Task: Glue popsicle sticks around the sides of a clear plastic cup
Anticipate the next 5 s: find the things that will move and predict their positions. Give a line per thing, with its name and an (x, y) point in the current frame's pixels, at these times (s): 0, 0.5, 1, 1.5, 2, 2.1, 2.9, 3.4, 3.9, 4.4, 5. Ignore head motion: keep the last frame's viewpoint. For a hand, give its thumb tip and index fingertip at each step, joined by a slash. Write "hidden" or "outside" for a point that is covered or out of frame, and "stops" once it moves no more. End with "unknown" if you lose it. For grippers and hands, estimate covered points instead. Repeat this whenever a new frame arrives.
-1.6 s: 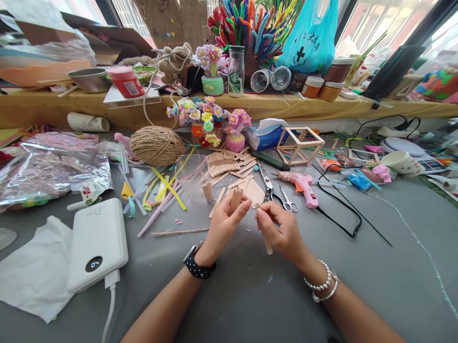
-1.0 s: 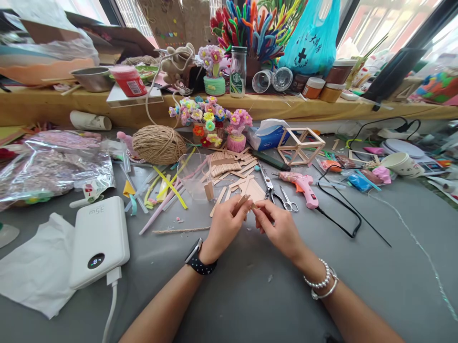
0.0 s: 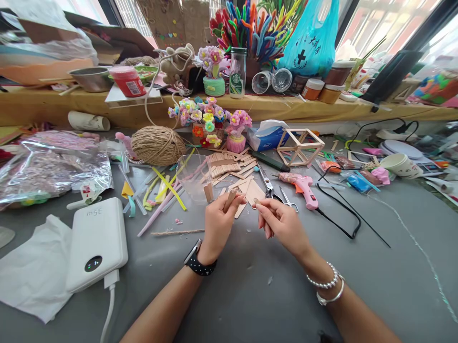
long wooden popsicle stick: hidden (260, 219) (254, 217) (244, 241) (240, 211) (241, 221) (247, 223) (247, 226) (257, 208) stops
short wide popsicle stick piece: (230, 201) (227, 201) (225, 200) (234, 202) (233, 201) (235, 204) (235, 206) (239, 207) (249, 215) (250, 216) (256, 221)
left hand: (243, 196)/(244, 203) (247, 198)/(248, 193) (252, 203)/(251, 206) (259, 208)/(250, 213) (246, 197)/(254, 219) (253, 208)/(257, 223) (258, 210)/(257, 222) (258, 209)/(259, 223) (254, 213)/(256, 207) (251, 212)/(255, 209) (251, 214)/(258, 205)
right hand: (259, 206)/(254, 212) (257, 205)/(251, 214) (258, 208)/(254, 205) (259, 212)/(248, 205) (263, 209)/(259, 214) (264, 211)/(260, 215) (265, 205)/(259, 209) (265, 206)/(262, 211) (265, 206)/(263, 209) (262, 205)/(259, 208) (262, 205)/(257, 206)

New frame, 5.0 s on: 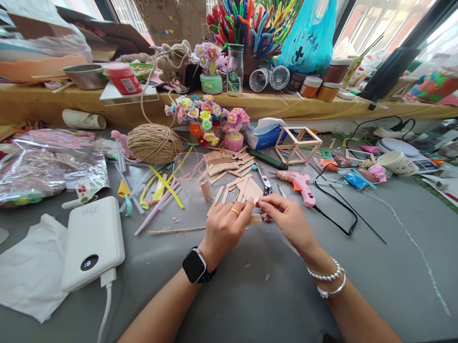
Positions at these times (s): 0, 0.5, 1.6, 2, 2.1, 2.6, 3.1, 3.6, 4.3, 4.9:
long wooden popsicle stick: (254, 203) hidden (251, 206) (246, 203) (245, 202) (239, 198) hidden hidden hidden hidden
short wide popsicle stick piece: (253, 218) (255, 222) (242, 210) (240, 208) (238, 206) (233, 202) (238, 204) (237, 203) (245, 207) (245, 208)
left hand: (248, 212)/(256, 202) (250, 212)/(256, 205) (249, 207)/(251, 215) (244, 206)/(245, 212) (242, 204)/(243, 211) (240, 200)/(242, 206) (243, 204)/(245, 210) (244, 201)/(245, 209) (241, 207)/(245, 200) (243, 205)/(245, 201)
right hand: (259, 203)/(254, 204) (259, 204)/(258, 208) (259, 203)/(251, 195) (253, 200)/(245, 194) (250, 200)/(243, 193) (246, 194)/(238, 191) (250, 198)/(242, 195) (251, 195)/(240, 195) (251, 198)/(241, 200) (252, 198)/(241, 196)

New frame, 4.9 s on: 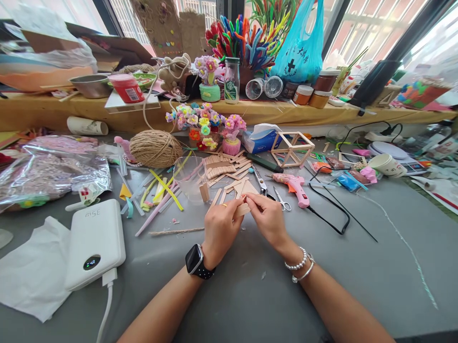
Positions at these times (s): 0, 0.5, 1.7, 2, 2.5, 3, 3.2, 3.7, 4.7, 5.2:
long wooden popsicle stick: hidden hidden (237, 206) (241, 204) (246, 206) (247, 206) (248, 208) (242, 204) (233, 216) (231, 206)
short wide popsicle stick piece: (243, 210) (244, 210) (228, 204) (230, 206) (239, 209) (240, 209) (241, 211) (232, 205) (225, 201) (215, 198)
left hand: (240, 207)/(242, 202) (242, 207)/(240, 205) (239, 198)/(244, 211) (244, 201)/(245, 208) (244, 208)/(245, 214) (243, 209)/(245, 212) (244, 210)/(245, 212) (245, 202)/(248, 212) (242, 198)/(245, 203) (232, 192)/(232, 198)
right hand: (248, 199)/(239, 198) (246, 201)/(239, 198) (261, 195)/(263, 209) (251, 197)/(246, 193) (250, 200)/(242, 199) (251, 199)/(242, 200) (251, 199)/(243, 199) (250, 198)/(245, 199) (272, 194)/(269, 200) (250, 198)/(249, 205)

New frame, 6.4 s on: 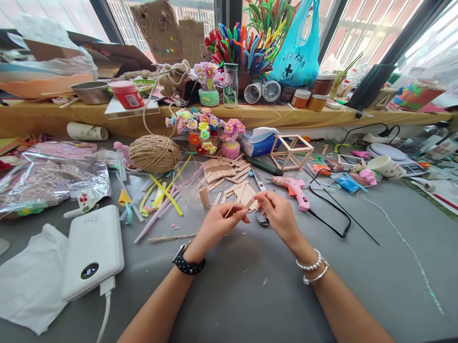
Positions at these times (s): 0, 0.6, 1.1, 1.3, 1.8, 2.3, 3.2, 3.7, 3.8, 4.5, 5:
long wooden popsicle stick: (247, 207) (244, 212) (244, 213) (244, 214) (245, 215) (246, 218) (247, 212) (249, 212) (249, 211) (252, 211) (248, 215)
short wide popsicle stick piece: (229, 212) (233, 213) (230, 212) (230, 211) (233, 213) (234, 215) (235, 213) (240, 217) (241, 217) (242, 224) (241, 218)
left hand: (249, 212)/(249, 221) (249, 212)/(243, 229) (246, 209)/(245, 222) (248, 210)/(243, 224) (249, 212)/(241, 226) (250, 213)/(243, 229) (249, 211)/(245, 223) (248, 212)/(241, 231) (249, 213)/(242, 232) (248, 216)/(255, 210) (250, 212)/(252, 233)
right hand: (257, 195)/(253, 203) (250, 205)/(252, 214) (255, 199)/(253, 213) (250, 202)/(250, 212) (251, 207)/(256, 220) (253, 207)/(256, 221) (252, 205)/(253, 210) (253, 204)/(254, 214) (254, 204)/(254, 215) (260, 205)/(254, 214) (254, 203)/(254, 212)

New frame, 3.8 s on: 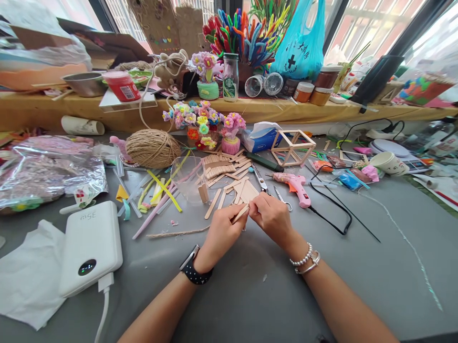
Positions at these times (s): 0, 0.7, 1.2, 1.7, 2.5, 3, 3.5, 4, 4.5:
long wooden popsicle stick: (249, 208) (252, 207) (248, 212) (242, 226) (245, 229) (248, 212) (246, 199) (242, 203) (237, 195)
short wide popsicle stick piece: (240, 213) (242, 221) (240, 215) (235, 207) (239, 210) (233, 212) (226, 209) (238, 230) (222, 208)
left hand: (249, 210)/(242, 229) (248, 213)/(255, 207) (250, 208)/(251, 229) (251, 204)/(253, 219) (256, 207)/(249, 229) (253, 206)/(248, 221) (245, 204)/(244, 206) (232, 211)/(246, 205) (226, 197)/(234, 192)
right hand: (253, 201)/(254, 211) (260, 202)/(254, 211) (254, 199)/(254, 208) (257, 198)/(257, 209) (260, 203)/(261, 217) (257, 201)/(259, 215) (264, 193)/(256, 198) (251, 199)/(255, 206) (259, 192)/(259, 214)

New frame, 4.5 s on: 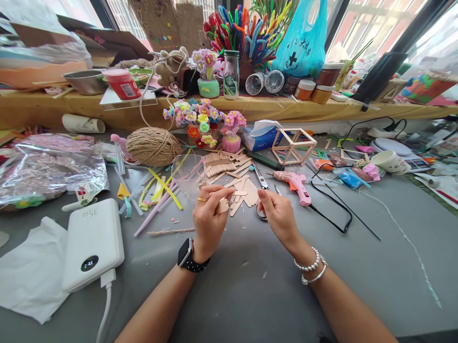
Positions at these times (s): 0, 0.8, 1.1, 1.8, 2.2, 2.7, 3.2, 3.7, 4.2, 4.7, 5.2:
long wooden popsicle stick: (238, 193) (243, 195) (242, 190) (242, 189) (255, 191) (261, 191) (261, 192) (263, 188) (259, 190) (252, 195) (250, 192)
short wide popsicle stick piece: (223, 206) (230, 206) (212, 197) (208, 194) (217, 197) (236, 208) (233, 205) (220, 198) hidden hidden hidden
left hand: (226, 195)/(234, 190) (234, 198)/(241, 190) (225, 188)/(228, 181) (222, 187)/(230, 197) (238, 194)/(239, 197) (237, 204)/(244, 202) (240, 203)/(244, 206) (237, 195)/(239, 202) (242, 203)/(235, 179) (247, 203)/(246, 204) (242, 199)/(243, 208)
right hand: (260, 190)/(260, 212) (253, 195)/(249, 209) (261, 189)/(255, 204) (262, 189)/(260, 198) (276, 182)/(271, 193) (279, 180)/(274, 189) (279, 180)/(273, 188) (284, 178)/(278, 188) (279, 180)/(275, 190) (269, 185)/(267, 196) (250, 201)/(246, 192)

